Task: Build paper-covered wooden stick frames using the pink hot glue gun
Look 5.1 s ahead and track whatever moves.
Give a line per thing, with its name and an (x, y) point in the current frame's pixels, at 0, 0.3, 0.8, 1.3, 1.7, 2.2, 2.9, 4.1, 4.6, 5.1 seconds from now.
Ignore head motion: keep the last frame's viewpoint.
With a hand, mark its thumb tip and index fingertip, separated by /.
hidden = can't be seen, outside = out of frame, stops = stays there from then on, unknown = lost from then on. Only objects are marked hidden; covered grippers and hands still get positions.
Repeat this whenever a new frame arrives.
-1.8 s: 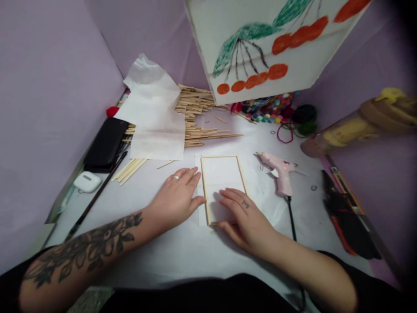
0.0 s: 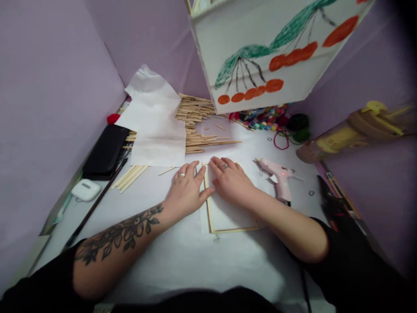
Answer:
right hand: (217, 178)/(211, 161) (229, 215)/(216, 214) (223, 238)/(209, 233) (223, 236)/(207, 232) (224, 234)/(206, 231) (229, 236)/(210, 229) (234, 218)/(220, 202) (233, 222)/(215, 211) stops

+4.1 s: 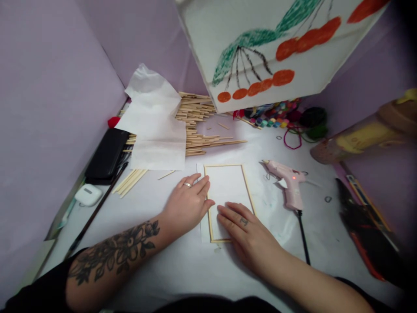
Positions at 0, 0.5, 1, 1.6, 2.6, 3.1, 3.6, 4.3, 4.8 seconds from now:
wooden stick frame with white paper: (228, 200) (228, 201) (229, 202) (230, 202) (230, 203) (230, 203) (226, 207) (226, 210) (231, 210)
left hand: (212, 199)/(211, 184) (206, 188)/(208, 174) (208, 187)/(209, 175) (214, 230)/(223, 192) (207, 199)/(209, 177) (191, 185)/(196, 173) (182, 181)/(193, 183) (177, 214)/(180, 214) (191, 223)/(190, 224)
right hand: (236, 231)/(216, 218) (238, 231)/(217, 218) (237, 232)/(217, 218) (228, 247)/(218, 244) (226, 245)/(214, 244) (225, 245)/(214, 245) (241, 245)/(244, 252) (253, 267)/(246, 263) (264, 253)/(262, 244)

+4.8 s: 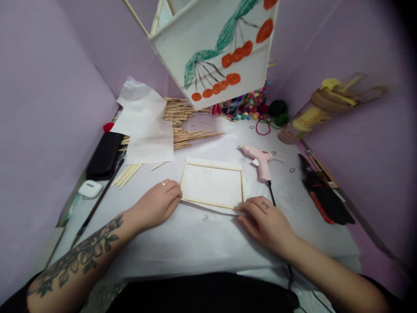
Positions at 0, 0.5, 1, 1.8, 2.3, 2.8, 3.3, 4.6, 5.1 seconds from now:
left hand: (180, 197)/(180, 201) (191, 207)/(191, 195) (194, 193)/(194, 196) (198, 190)/(201, 191) (207, 202)/(208, 204) stops
right hand: (241, 214)/(240, 209) (237, 206)/(234, 206) (237, 203)/(232, 203) (233, 205)/(232, 206) (230, 204)/(225, 204) (220, 201)/(214, 203) (232, 204)/(224, 205) (245, 205)/(241, 205) (244, 206)/(240, 208)

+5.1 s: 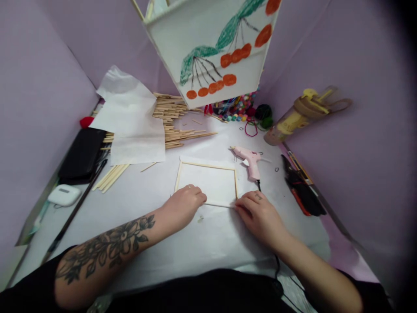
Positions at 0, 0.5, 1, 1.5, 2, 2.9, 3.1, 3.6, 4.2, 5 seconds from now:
left hand: (201, 202)/(201, 206) (201, 201)/(202, 206) (190, 187)/(196, 187) (199, 209)/(199, 211) (191, 200)/(191, 205) (181, 195)/(184, 195) (177, 185)/(181, 186) (181, 198)/(179, 205) (176, 196)/(174, 197) (177, 196)/(178, 198)
right hand: (237, 205)/(234, 207) (231, 205)/(226, 207) (214, 202)/(210, 205) stops

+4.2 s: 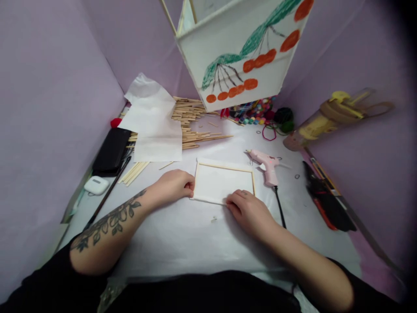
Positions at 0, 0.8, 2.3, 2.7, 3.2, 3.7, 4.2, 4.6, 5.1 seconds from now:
pink hot glue gun: (268, 163) (268, 163) (268, 163) (268, 163) (268, 163) (268, 163) (268, 164) (266, 164) (281, 158)
left hand: (191, 194)/(190, 195) (193, 194)/(194, 196) (197, 195)/(194, 200) (206, 196)/(206, 197) (190, 176)/(195, 176) (191, 175)/(190, 180) (209, 202)/(209, 195) (208, 205)/(205, 201) (192, 193)/(193, 194)
right hand: (230, 203)/(227, 206) (229, 203)/(227, 205) (255, 206)/(251, 209) (270, 187)/(262, 185) (221, 170)/(215, 169) (245, 178)/(243, 181) (271, 164)/(278, 174) (261, 166)/(271, 176) (277, 159)/(275, 164)

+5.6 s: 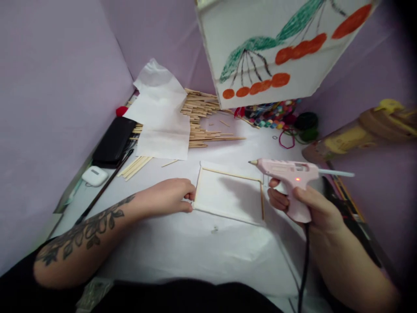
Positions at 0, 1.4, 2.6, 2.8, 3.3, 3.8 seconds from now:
pink hot glue gun: (293, 178) (227, 198) (226, 196) (227, 197) (232, 192) (224, 201)
left hand: (191, 207)/(192, 203) (193, 207)/(187, 215) (194, 206)/(188, 214) (194, 206)/(188, 214) (191, 204)/(186, 206) (177, 199)/(177, 199)
right hand: (290, 186)/(273, 183) (223, 210)/(222, 213) (222, 208)/(222, 212) (223, 208)/(220, 210) (228, 205)/(227, 208) (223, 215)/(219, 215)

